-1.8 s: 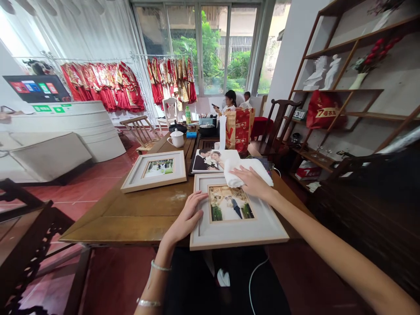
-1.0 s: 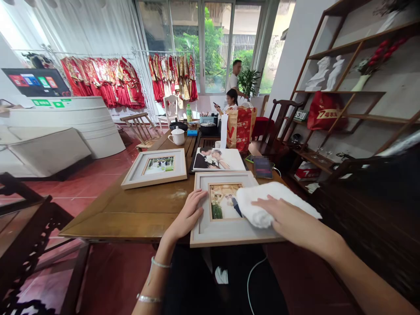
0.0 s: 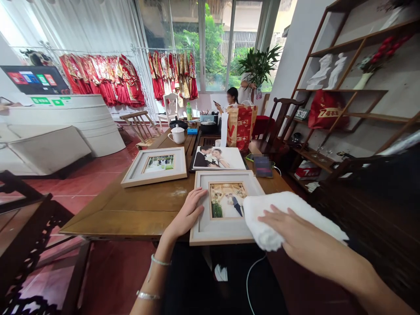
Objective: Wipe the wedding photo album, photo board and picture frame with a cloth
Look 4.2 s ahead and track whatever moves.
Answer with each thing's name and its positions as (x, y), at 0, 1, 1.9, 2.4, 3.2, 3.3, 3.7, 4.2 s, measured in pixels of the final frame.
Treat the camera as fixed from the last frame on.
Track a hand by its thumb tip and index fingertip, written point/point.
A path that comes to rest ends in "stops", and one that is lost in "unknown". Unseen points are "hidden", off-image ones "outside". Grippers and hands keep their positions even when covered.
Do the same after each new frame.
white cloth: (287, 220) (288, 216) (222, 174) (254, 245) (247, 180) (245, 196) (291, 211) (250, 176)
right hand: (290, 240)/(255, 222) (282, 230)/(253, 218) (225, 185)/(206, 181) (289, 274)/(231, 252) (248, 197)/(229, 183) (253, 214)/(227, 200) (295, 229)/(264, 206) (246, 191)/(230, 176)

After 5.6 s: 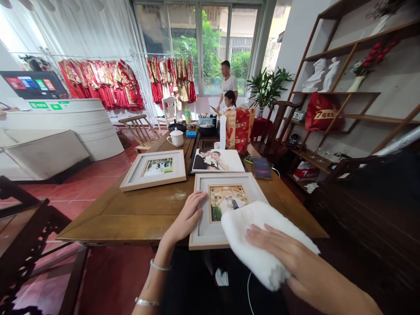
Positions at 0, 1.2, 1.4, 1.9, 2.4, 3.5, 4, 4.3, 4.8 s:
white cloth: (266, 239) (263, 189) (256, 176) (267, 238) (264, 195) (251, 177) (254, 229) (267, 205) (226, 218)
left hand: (201, 209)/(210, 195) (199, 209)/(207, 196) (200, 209)/(208, 195) (201, 209)/(209, 195) (201, 208)/(209, 195) (201, 209)/(209, 195) (199, 209)/(208, 196) (199, 209)/(208, 195) (199, 200)/(206, 194)
right hand: (292, 269)/(246, 239) (270, 204)/(254, 186) (255, 189)/(242, 174) (292, 262)/(245, 241) (264, 214)/(241, 194) (250, 191)/(232, 176) (271, 247)/(233, 236) (278, 227)/(248, 210) (239, 246)/(202, 224)

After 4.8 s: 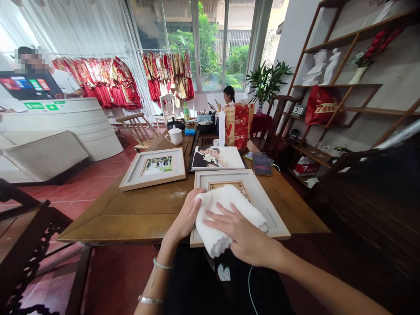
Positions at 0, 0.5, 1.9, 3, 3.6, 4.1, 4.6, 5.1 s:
white cloth: (228, 216) (277, 212) (257, 220) (275, 236) (251, 174) (243, 244) (262, 185) (255, 253)
left hand: (199, 198)/(206, 191) (202, 209)/(208, 192) stops
right hand: (241, 244)/(203, 222) (284, 230)/(249, 217) (264, 247)/(225, 227) (285, 266)/(243, 232) (248, 190)/(232, 172) (273, 282)/(221, 253) (265, 206)/(242, 188) (279, 287)/(232, 245)

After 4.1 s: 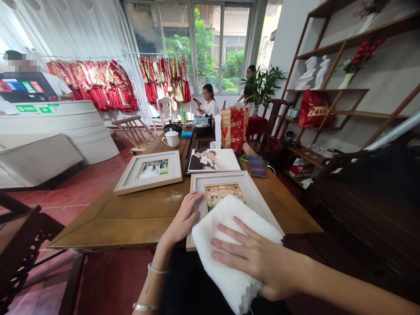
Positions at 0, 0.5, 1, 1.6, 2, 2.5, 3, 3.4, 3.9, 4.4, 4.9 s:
white cloth: (235, 246) (255, 187) (247, 254) (248, 174) (232, 210) (261, 191) (222, 228) (260, 217) (229, 170) (223, 179) (235, 225)
left hand: (197, 212)/(205, 196) (197, 212)/(205, 196) (197, 212)/(205, 196) (195, 212)/(203, 197) (196, 211)/(204, 196) (196, 211)/(204, 196) (194, 202)/(202, 194) (198, 212)/(204, 195) (196, 213)/(203, 195) (196, 212)/(202, 195) (195, 203)/(202, 195)
right hand: (264, 282)/(214, 255) (258, 208)/(236, 190) (269, 287)/(225, 247) (245, 187)/(233, 172) (244, 233)/(211, 215) (262, 209)/(242, 192) (233, 251)/(196, 233) (272, 236)/(240, 225) (229, 183)/(214, 171) (227, 191)/(208, 187) (253, 246)/(214, 231)

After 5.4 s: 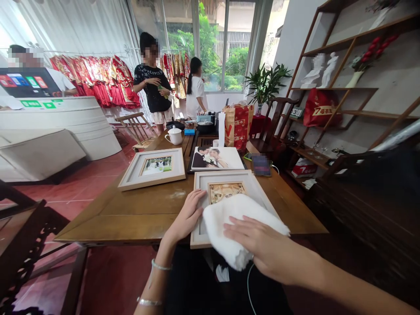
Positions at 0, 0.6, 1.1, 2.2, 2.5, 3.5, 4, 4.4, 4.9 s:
white cloth: (243, 227) (248, 185) (284, 219) (256, 225) (259, 203) (277, 229) (256, 171) (250, 196) (271, 209)
right hand: (260, 255)/(223, 238) (248, 204)/(225, 189) (293, 235)/(257, 221) (275, 244)/(238, 225) (277, 220)/(247, 200) (290, 256)/(254, 226) (251, 179)/(242, 168) (253, 214)/(232, 199) (278, 234)/(251, 208)

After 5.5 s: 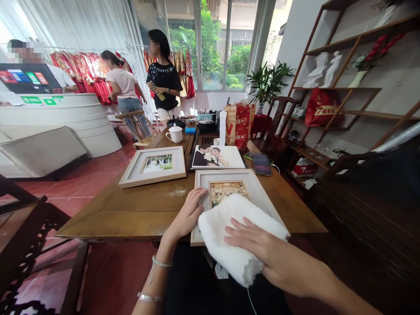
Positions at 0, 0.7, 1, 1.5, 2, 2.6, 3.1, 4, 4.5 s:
white cloth: (240, 234) (255, 170) (242, 201) (261, 223) (248, 175) (237, 234) (257, 177) (231, 178) (234, 213)
right hand: (270, 264)/(225, 243) (253, 182)/(238, 168) (253, 219)/(224, 207) (285, 242)/(249, 229) (244, 188)/(228, 175) (254, 255)/(214, 249) (252, 184)/(238, 179) (233, 190)/(217, 181) (241, 239)/(211, 216)

